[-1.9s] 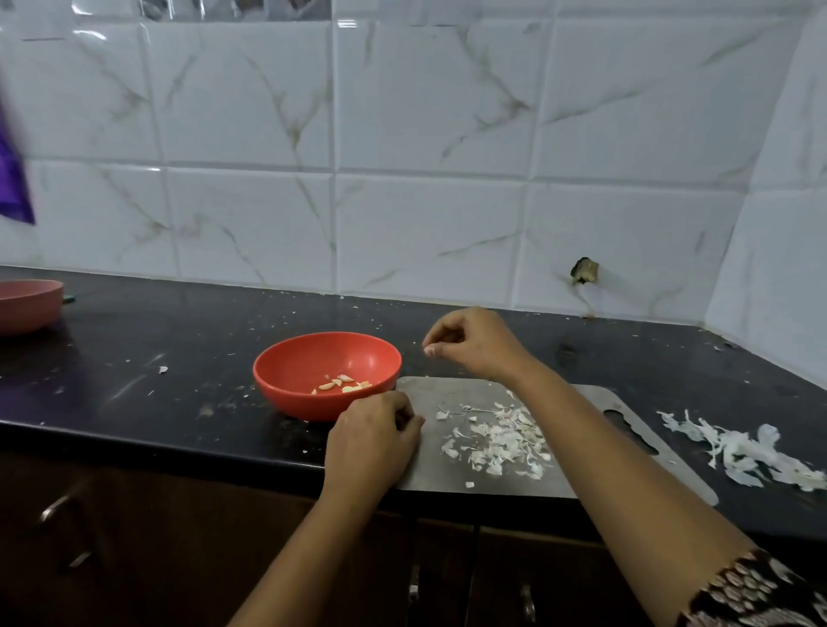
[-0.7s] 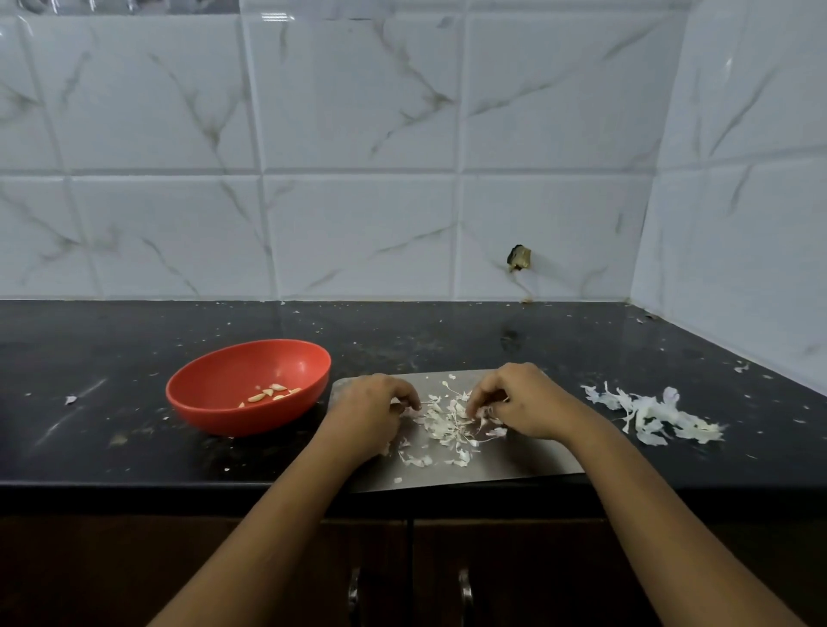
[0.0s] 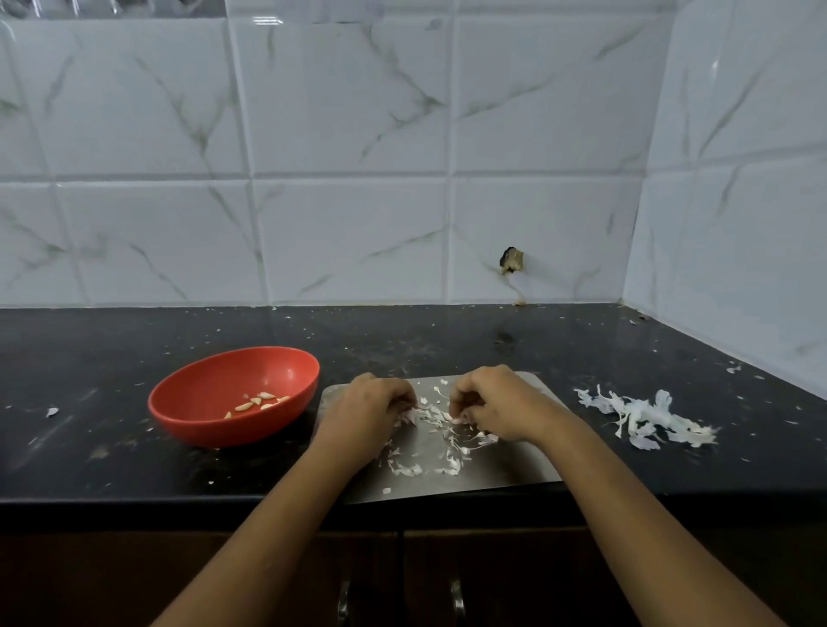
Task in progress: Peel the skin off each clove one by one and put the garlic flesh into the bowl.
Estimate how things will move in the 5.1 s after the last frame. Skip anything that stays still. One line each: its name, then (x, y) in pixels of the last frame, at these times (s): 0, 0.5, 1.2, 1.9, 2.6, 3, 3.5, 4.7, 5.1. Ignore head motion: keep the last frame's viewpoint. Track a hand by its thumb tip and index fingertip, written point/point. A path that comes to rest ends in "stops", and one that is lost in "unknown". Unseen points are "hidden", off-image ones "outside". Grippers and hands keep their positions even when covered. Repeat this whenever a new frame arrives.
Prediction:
small garlic clove: hidden hidden hidden hidden (448, 402) (436, 403) (426, 409) (429, 403) (428, 401)
left hand: (404, 396)/(416, 398) (416, 390)/(418, 387) (396, 401)/(423, 396) (391, 396)/(411, 383) (436, 408)/(440, 396) (420, 410)/(435, 414) (415, 410)/(417, 426) (420, 401)/(426, 404) (422, 401)/(432, 404)
right hand: (471, 410)/(455, 416) (465, 393)/(425, 399) (462, 405)/(432, 393) (461, 414)/(444, 420) (460, 404)/(450, 400) (442, 401)/(434, 398) (436, 405)/(423, 404) (426, 399)/(428, 396) (431, 396)/(429, 396)

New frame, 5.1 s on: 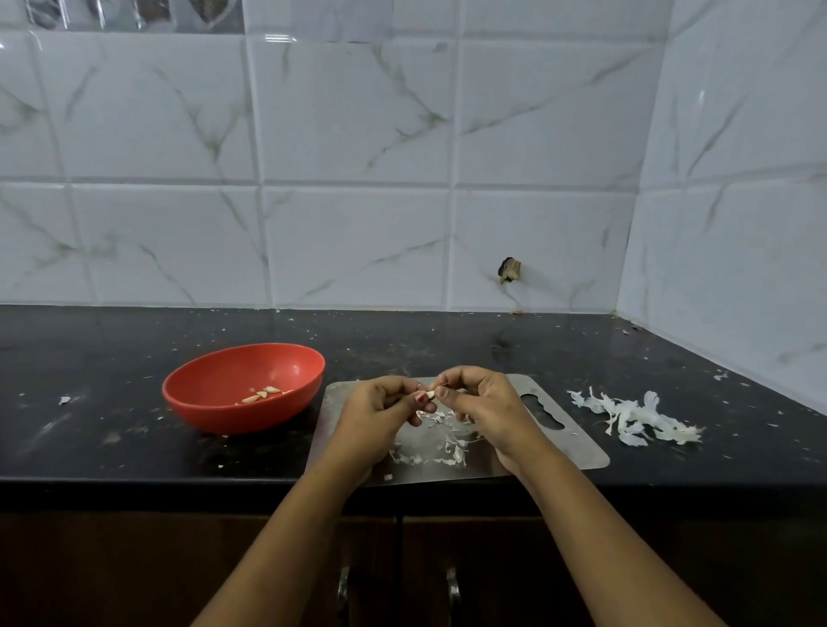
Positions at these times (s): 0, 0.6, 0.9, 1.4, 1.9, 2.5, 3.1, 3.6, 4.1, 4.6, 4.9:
small garlic clove: (429, 394) (416, 383) (408, 384) (409, 393) (411, 393) (402, 392) (407, 391) (408, 394) (409, 392) (413, 389) (412, 386)
left hand: (423, 395)/(432, 398) (415, 386)/(429, 397) (406, 384)/(410, 384) (399, 392)/(407, 385) (400, 383)/(417, 393) (395, 372)/(407, 401) (402, 377)/(413, 393) (404, 395)/(408, 392) (410, 395)/(409, 386) (413, 395)/(416, 390) (408, 384)/(415, 387)
right hand: (432, 390)/(430, 389) (418, 372)/(414, 377) (428, 375)/(416, 371) (420, 390)/(410, 389) (419, 394)/(410, 402) (410, 396)/(399, 400) (421, 390)/(426, 398) (420, 386)/(423, 395) (413, 395)/(406, 388) (417, 389)/(415, 389) (417, 388)/(410, 393)

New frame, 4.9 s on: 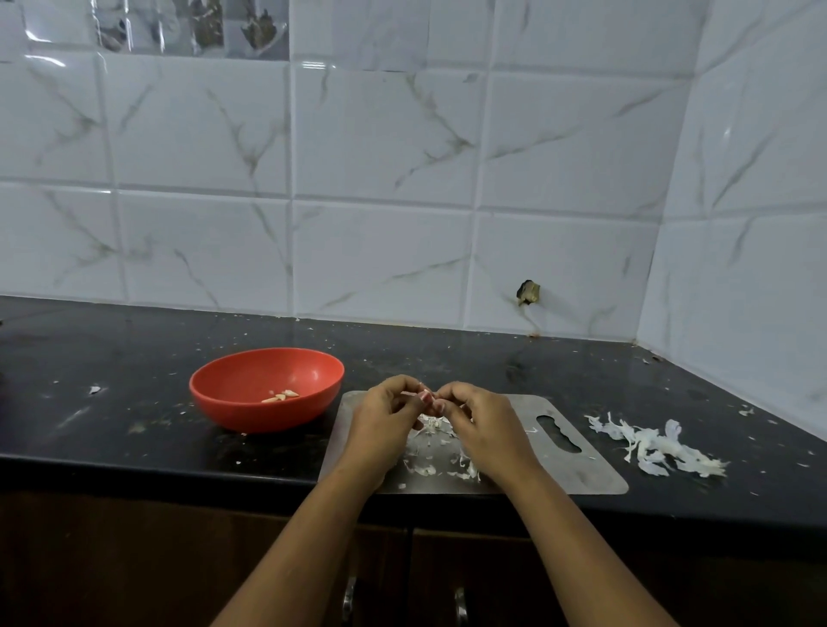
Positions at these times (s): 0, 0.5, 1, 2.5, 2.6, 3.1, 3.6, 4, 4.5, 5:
small garlic clove: (429, 397) (431, 396) (431, 398) (427, 405) (430, 405) (437, 403) (434, 405) (432, 407) (433, 413) (438, 408)
left hand: (426, 395)/(432, 398) (433, 391)/(441, 411) (433, 387)/(437, 406) (416, 395)/(420, 423) (418, 395)/(424, 421) (436, 406)/(443, 413) (435, 408)/(440, 415) (432, 411)/(449, 418) (429, 416)/(437, 426) (426, 406)/(433, 412)
right hand: (434, 400)/(427, 405) (439, 402)/(433, 408) (434, 401)/(427, 396) (432, 405)/(427, 403) (433, 406)/(430, 400) (438, 405)/(433, 397) (433, 407)/(434, 402) (437, 405)/(432, 401) (433, 417)/(429, 405) (439, 410)/(433, 393)

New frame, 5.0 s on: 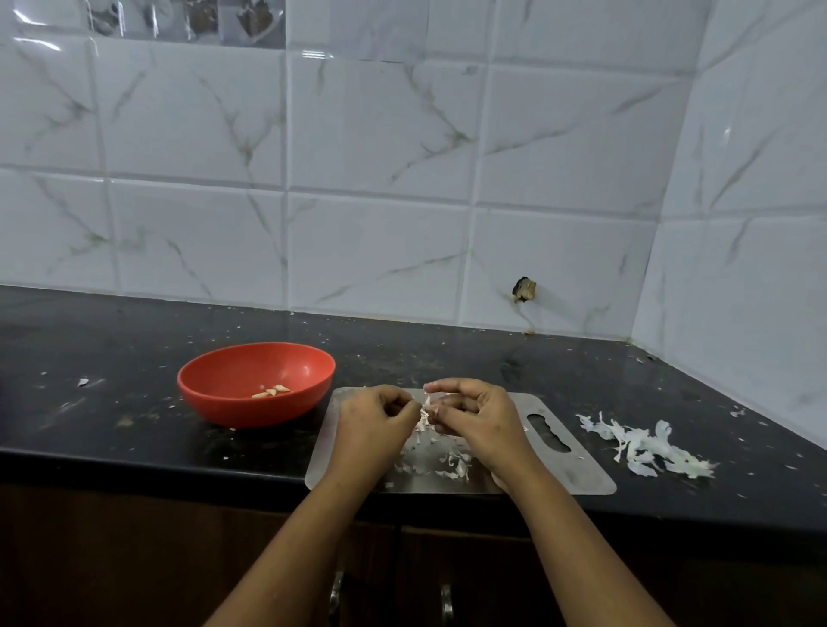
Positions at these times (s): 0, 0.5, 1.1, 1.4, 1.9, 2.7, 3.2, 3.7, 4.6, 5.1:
small garlic clove: (428, 406) (426, 403) (425, 407) (425, 411) (421, 411) (424, 407) (415, 412) (416, 412) (415, 407) (408, 401)
left hand: (416, 404)/(423, 409) (428, 407)/(432, 404) (418, 409)/(423, 405) (418, 412)/(424, 407) (415, 412)/(420, 391) (423, 412)/(429, 389) (407, 412)/(417, 379) (418, 414)/(401, 369) (413, 409)/(422, 339) (409, 399)/(406, 345)
right hand: (429, 408)/(423, 391) (425, 409)/(429, 402) (429, 408)/(428, 395) (435, 407)/(444, 392) (432, 405)/(446, 389) (429, 406)/(440, 392) (446, 395)/(433, 393) (437, 399)/(430, 399) (418, 394)/(419, 379) (446, 379)/(442, 372)

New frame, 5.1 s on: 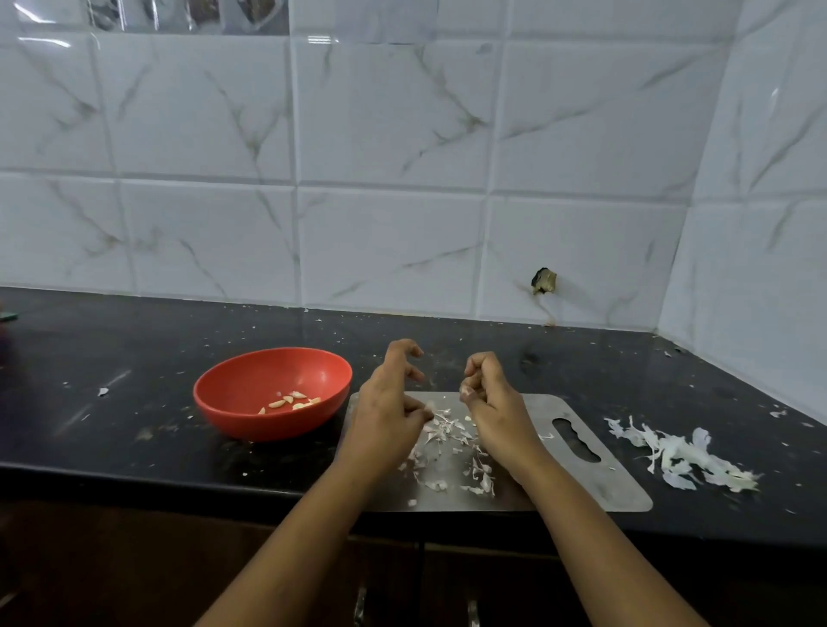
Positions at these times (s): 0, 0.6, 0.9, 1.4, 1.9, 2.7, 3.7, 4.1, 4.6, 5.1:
small garlic clove: (429, 412) (399, 382) (331, 371) (403, 384) (409, 379) (368, 360) (418, 378) (414, 378) (328, 370) hidden
left hand: (429, 409)/(426, 354) (398, 380)/(386, 357) (328, 378)/(323, 361) (400, 381)/(390, 354) (403, 378)/(384, 356) (369, 351)/(348, 330) (415, 366)/(390, 356) (410, 361)/(383, 354) (318, 364)/(321, 345) (351, 369)/(380, 342)
right hand: (467, 387)/(463, 380) (427, 419)/(415, 401) (423, 405)/(412, 394) (405, 378)/(400, 370) (420, 372)/(413, 376) (459, 395)/(433, 398) (421, 377)/(417, 369) (429, 387)/(422, 391) (450, 414)/(450, 413) (470, 410)/(446, 411)

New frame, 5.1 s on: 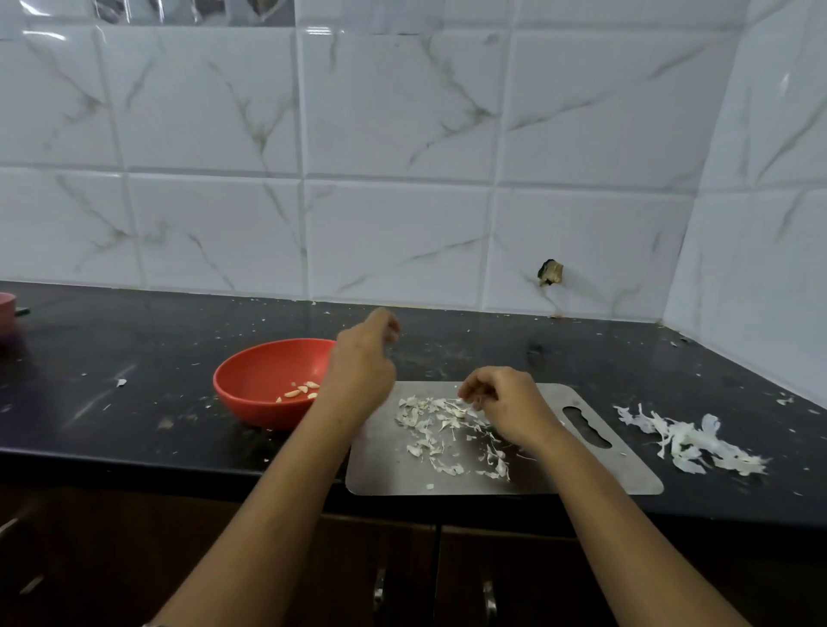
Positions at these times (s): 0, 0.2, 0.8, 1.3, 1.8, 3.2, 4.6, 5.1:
left hand: (366, 358)/(394, 332) (417, 388)/(448, 367) (456, 405)/(461, 386) (453, 392)/(455, 388) (448, 391)/(453, 394) (455, 392)/(451, 399) (438, 394)/(446, 406) (435, 392)/(441, 402)
right hand: (483, 398)/(459, 399) (461, 407)/(440, 404) (458, 398)/(452, 391) (459, 393)/(448, 383) (460, 398)/(479, 380) (465, 394)/(452, 380) (452, 397)/(444, 388) (450, 389)/(441, 384)

